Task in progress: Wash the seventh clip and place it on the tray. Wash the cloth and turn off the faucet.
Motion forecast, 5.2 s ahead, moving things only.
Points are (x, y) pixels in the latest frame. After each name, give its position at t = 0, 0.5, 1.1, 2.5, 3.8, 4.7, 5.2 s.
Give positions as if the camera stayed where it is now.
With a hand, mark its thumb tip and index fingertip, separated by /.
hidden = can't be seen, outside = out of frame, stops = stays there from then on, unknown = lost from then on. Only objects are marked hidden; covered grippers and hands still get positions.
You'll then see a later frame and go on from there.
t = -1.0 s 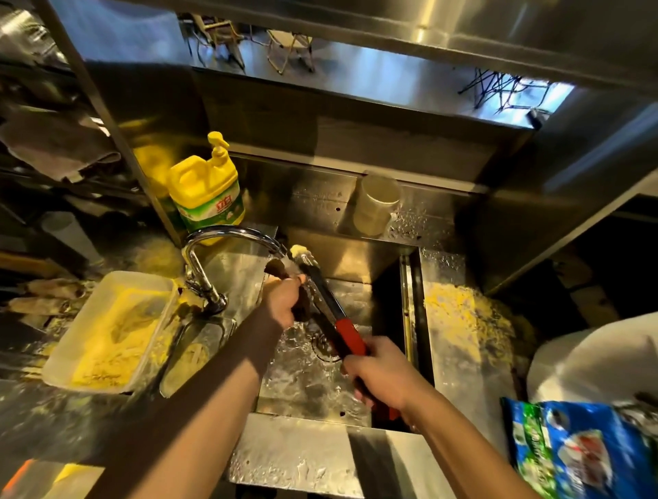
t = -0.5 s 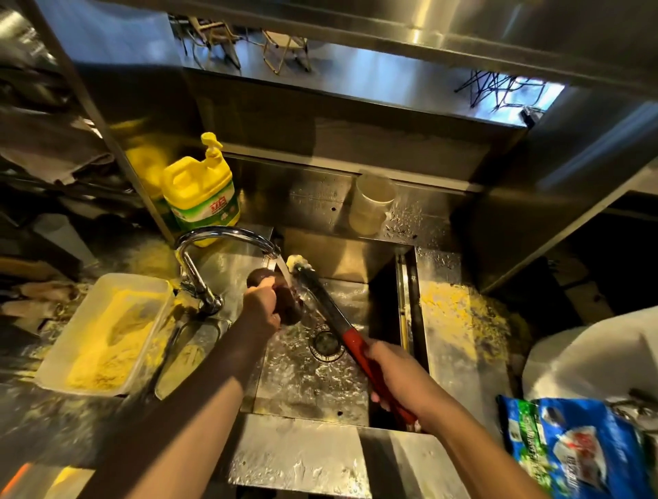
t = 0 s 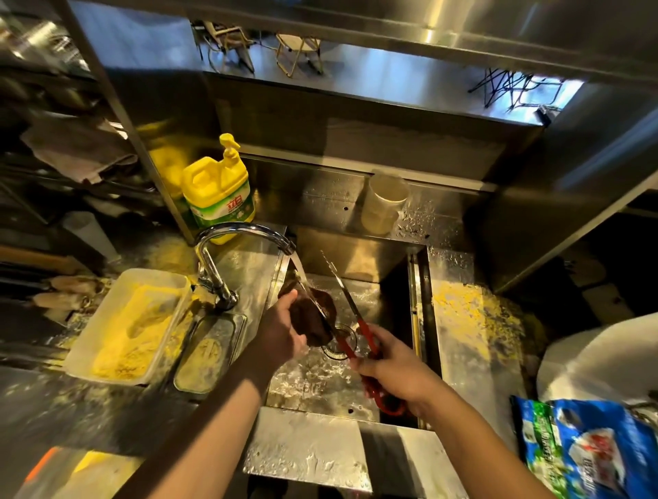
red-handled metal tongs: (355, 337) (351, 334) (343, 330) (398, 329) outside outside outside
dark brown cloth: (311, 314) (306, 303) (296, 289) (318, 329) outside outside outside
left hand: (299, 292)/(309, 293) (303, 289)/(303, 288) (316, 290)/(324, 285) (324, 311)/(323, 306) outside outside outside
right hand: (348, 367)/(351, 328) (351, 382)/(347, 369) (342, 373)/(340, 365) (411, 351)/(423, 301) outside outside outside

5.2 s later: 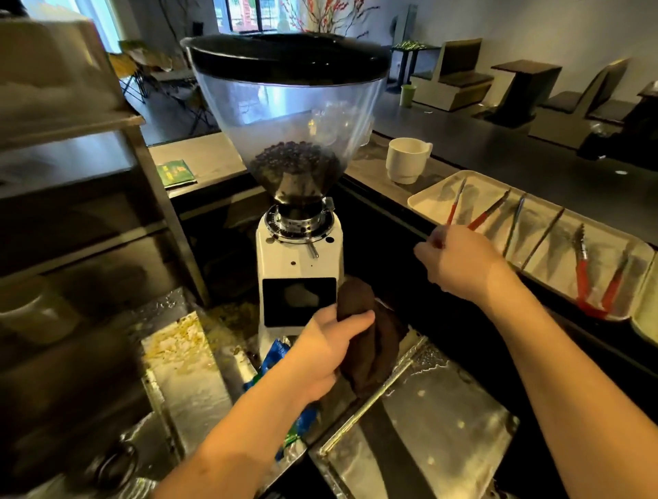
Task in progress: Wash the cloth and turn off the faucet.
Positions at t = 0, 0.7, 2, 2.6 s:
dark brown cloth: (368, 337) outside outside outside
left hand: (371, 311)/(377, 315) outside/(29, 471) outside outside
right hand: (415, 247)/(425, 263) (38, 449)/(35, 469) outside outside

